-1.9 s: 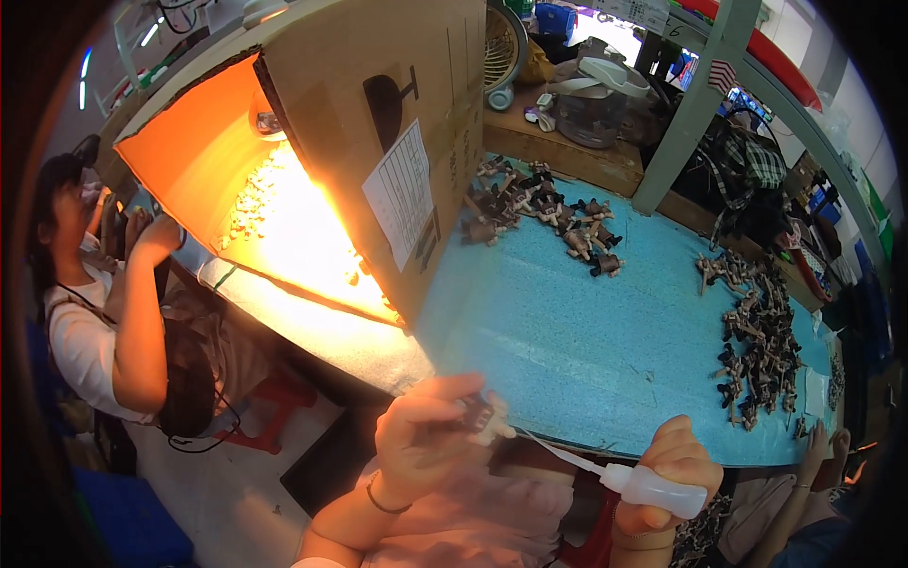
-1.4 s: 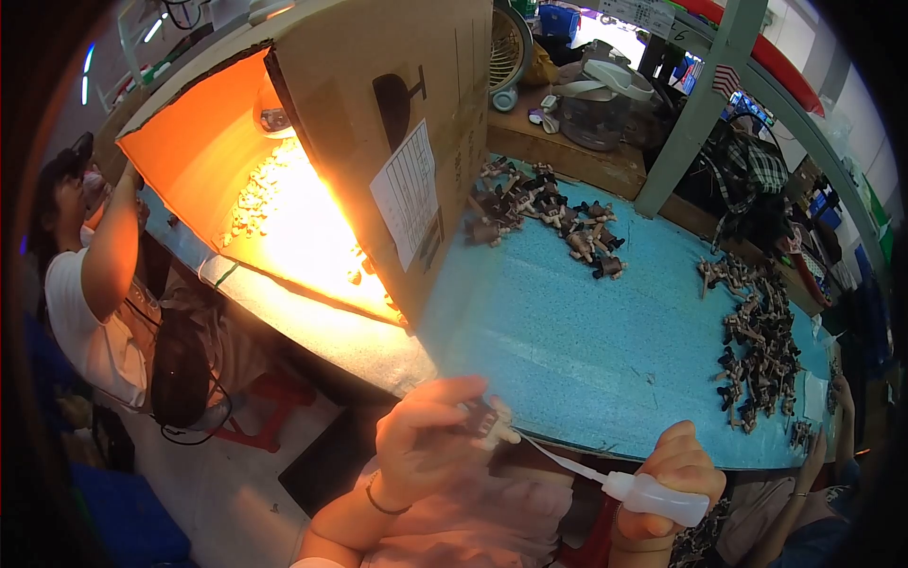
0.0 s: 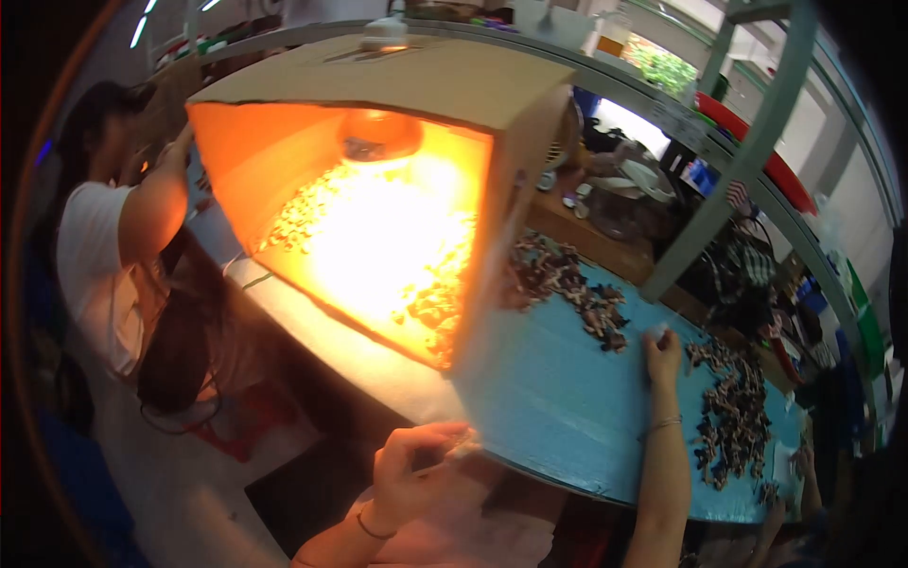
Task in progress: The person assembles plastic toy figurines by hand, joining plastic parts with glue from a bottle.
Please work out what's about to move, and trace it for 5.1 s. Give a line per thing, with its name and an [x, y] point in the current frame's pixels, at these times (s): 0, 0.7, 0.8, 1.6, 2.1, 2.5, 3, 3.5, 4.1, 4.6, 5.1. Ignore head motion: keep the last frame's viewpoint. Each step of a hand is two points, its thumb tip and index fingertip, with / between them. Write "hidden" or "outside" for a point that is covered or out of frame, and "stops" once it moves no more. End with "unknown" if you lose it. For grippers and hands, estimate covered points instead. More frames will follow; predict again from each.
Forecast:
dark and beige toy figurine: [454, 450] [327, 420] [324, 409] [444, 439] [485, 452] [484, 442] [480, 432] [523, 469] [523, 469] [529, 473] [536, 469]
small beige plastic part: hidden hidden hidden [461, 426] [499, 441] [493, 429] [487, 419] hidden hidden hidden hidden
left hand: [461, 457]/[441, 438] [342, 432]/[321, 412] [330, 426]/[313, 407] [431, 470]/[442, 434] [480, 483]/[479, 451] [484, 457]/[471, 437] [482, 455]/[476, 434] [498, 463]/[506, 440] [524, 492]/[515, 442] [541, 511]/[522, 445] [535, 497]/[514, 438]
right hand: [652, 337]/[664, 331] [399, 292]/[406, 290] [405, 286]/[411, 286] [464, 433]/[466, 415] [505, 458]/[511, 439] [502, 451]/[510, 437] [493, 458]/[499, 427] [513, 511]/[530, 440] [514, 515]/[524, 446] [523, 501]/[535, 441] [537, 492]/[540, 445]

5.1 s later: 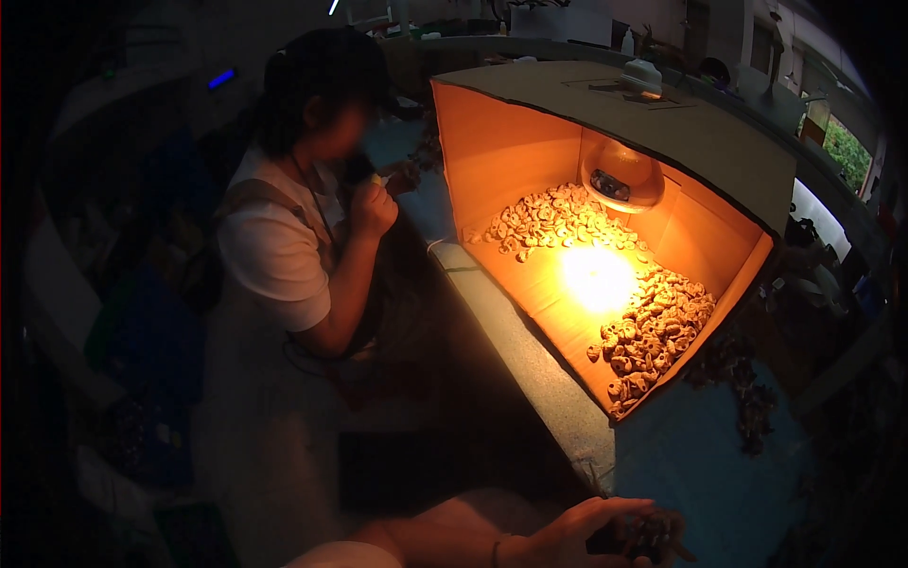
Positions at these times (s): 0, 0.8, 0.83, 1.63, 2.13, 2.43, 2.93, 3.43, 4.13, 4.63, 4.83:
translucent glue bottle with long nozzle: [789, 448] [789, 448] [789, 448] [789, 448] [789, 448] [789, 448] [789, 448] [789, 448] [755, 512] [745, 563] outside
dark and beige toy figurine: [645, 537] [629, 548] [629, 550] [625, 548] [630, 532] [632, 527] [709, 529] hidden hidden hidden hidden
dark and beige toy figurine: hidden hidden hidden hidden hidden hidden hidden hidden [688, 458] [627, 494] [627, 502]
left hand: [630, 561]/[650, 501] outside/[645, 529] outside/[644, 532] outside/[644, 531] [606, 559]/[643, 495] [606, 559]/[637, 479] [658, 539]/[689, 501] [746, 410]/[753, 393] [680, 465]/[688, 442] [612, 498]/[614, 484] [614, 501]/[610, 493]
right hand: [635, 557]/[656, 517] outside/[653, 525] outside/[653, 527] outside/[640, 531] [609, 567]/[643, 516] [598, 564]/[642, 507] [719, 545]/[720, 538] [771, 472]/[789, 462] [743, 516]/[750, 509] outside/[732, 558] outside

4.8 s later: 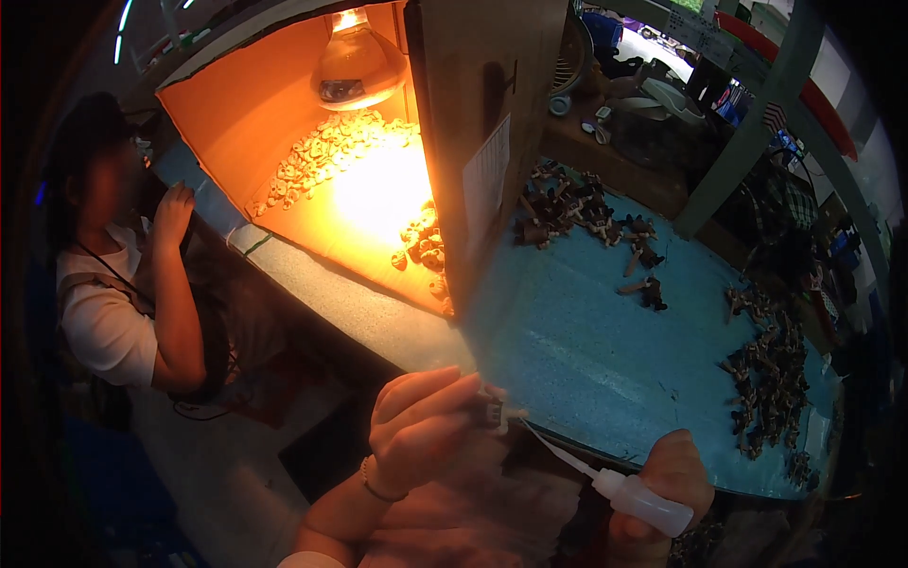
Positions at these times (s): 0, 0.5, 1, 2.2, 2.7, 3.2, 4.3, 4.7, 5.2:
translucent glue bottle with long nozzle: [650, 506] [634, 499] [635, 502] [638, 510] [627, 505] hidden [662, 453] [694, 283] hidden
dark and beige toy figurine: [491, 412] [493, 412] [494, 414] [481, 408] [479, 404] [469, 409] [462, 409] [418, 399] [364, 390]
left hand: [480, 414]/[456, 412] [479, 418]/[461, 414] [484, 420]/[460, 416] [472, 414]/[452, 403] [472, 430]/[443, 399] [461, 432]/[432, 400] [457, 433]/[425, 401] [426, 412]/[404, 391] [366, 404]/[348, 383]
right hand: [621, 542]/[656, 479] [600, 538]/[636, 477] [602, 542]/[617, 490] [604, 542]/[633, 491] [588, 553]/[608, 487] unknown

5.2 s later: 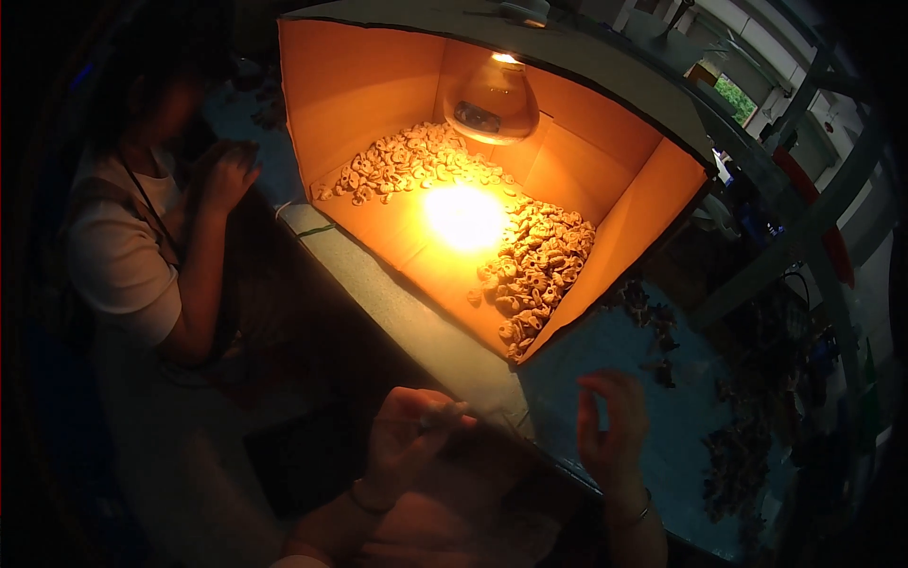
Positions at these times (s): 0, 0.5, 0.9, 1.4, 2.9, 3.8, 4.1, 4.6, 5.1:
dark and beige toy figurine: [444, 416] [375, 408] [420, 412] [520, 439] [581, 466] [572, 454] [573, 451] [571, 446] [565, 433]
small beige plastic part: hidden hidden [487, 376] [567, 419] [600, 456] [582, 443] [582, 438] [578, 431] hidden
left hand: [442, 429]/[430, 407] [376, 428]/[355, 402] [416, 433]/[407, 406] [504, 462]/[516, 429] [568, 486]/[570, 463] [559, 472]/[559, 449] [562, 465]/[565, 446] [556, 458]/[559, 444] [563, 457]/[562, 433]
right hand: [595, 387]/[603, 374] [484, 290]/[487, 293] [483, 385]/[488, 378] [567, 427]/[569, 412] [609, 456]/[618, 453] [592, 468]/[609, 451] [585, 466]/[600, 449] [589, 459]/[600, 442] [567, 451]/[587, 420]

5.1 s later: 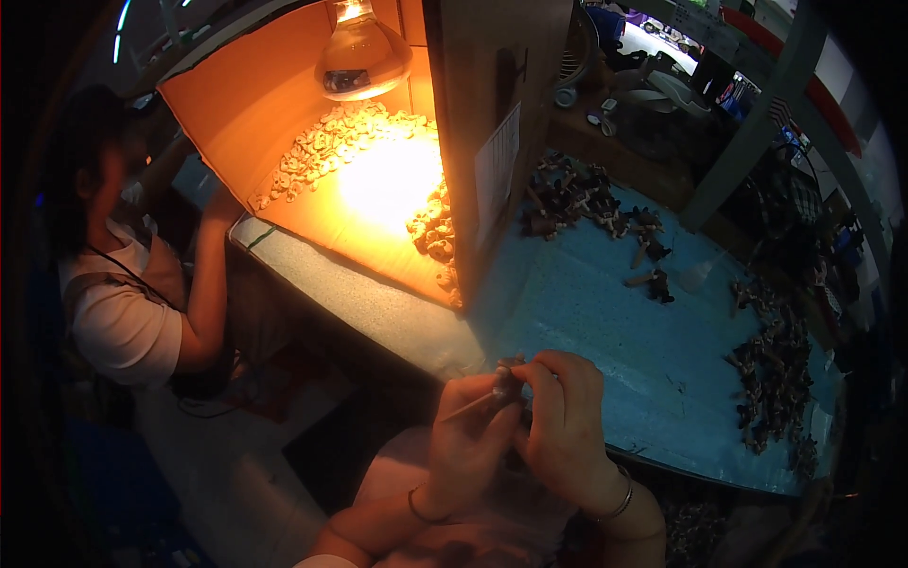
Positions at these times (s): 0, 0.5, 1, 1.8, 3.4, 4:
dark and beige toy figurine: [506, 383] [549, 423] [559, 415] [551, 409] [568, 418] [728, 360]
left hand: [511, 412]/[502, 384] [523, 408]/[532, 388] [552, 440]/[539, 384] [565, 443]/[538, 376] [543, 458]/[532, 376] [655, 318]/[649, 286]
right hand: [521, 403]/[526, 365] [537, 479]/[554, 383] [551, 447]/[570, 372] [532, 430]/[572, 365] [542, 458]/[573, 383] [717, 390]/[732, 379]

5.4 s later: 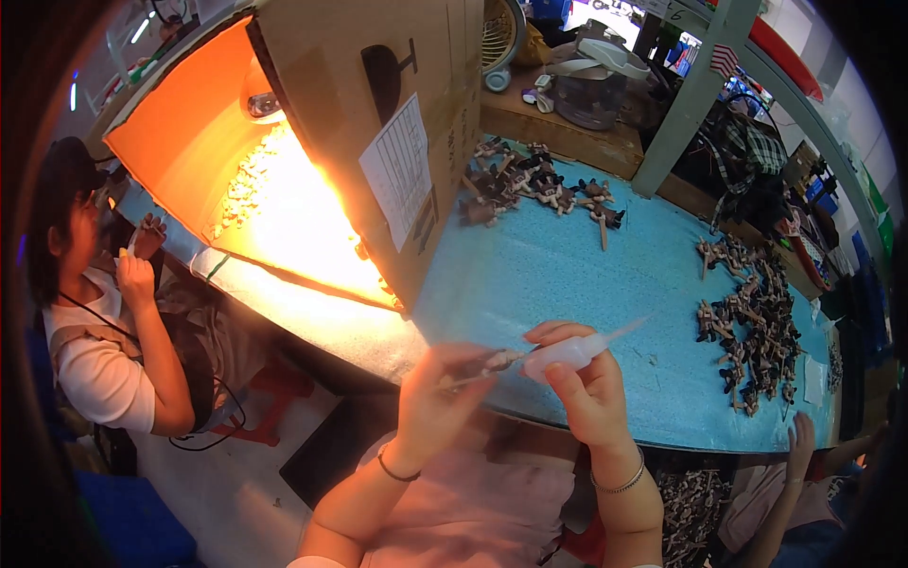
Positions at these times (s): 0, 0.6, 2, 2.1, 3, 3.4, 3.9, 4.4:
translucent glue bottle with long nozzle: [563, 356] [655, 454] [627, 481] [631, 483] [627, 480] [626, 478] [646, 470] [646, 472]
dark and beige toy figurine: [491, 365] [479, 387] [480, 384] [478, 386] [471, 383] [470, 384] [475, 396] [476, 396]
left hand: [487, 382]/[475, 353] [463, 389]/[441, 388] [465, 390]/[445, 393] [461, 387]/[444, 391] [475, 400]/[450, 379] [474, 405]/[441, 382] [477, 415]/[442, 392] [480, 420]/[445, 390]
right hand: [547, 366]/[546, 342] [638, 494]/[660, 427] [584, 519]/[630, 459] [588, 522]/[636, 458] [586, 524]/[634, 458] [579, 516]/[632, 456] [632, 507]/[655, 447] [623, 513]/[655, 447]

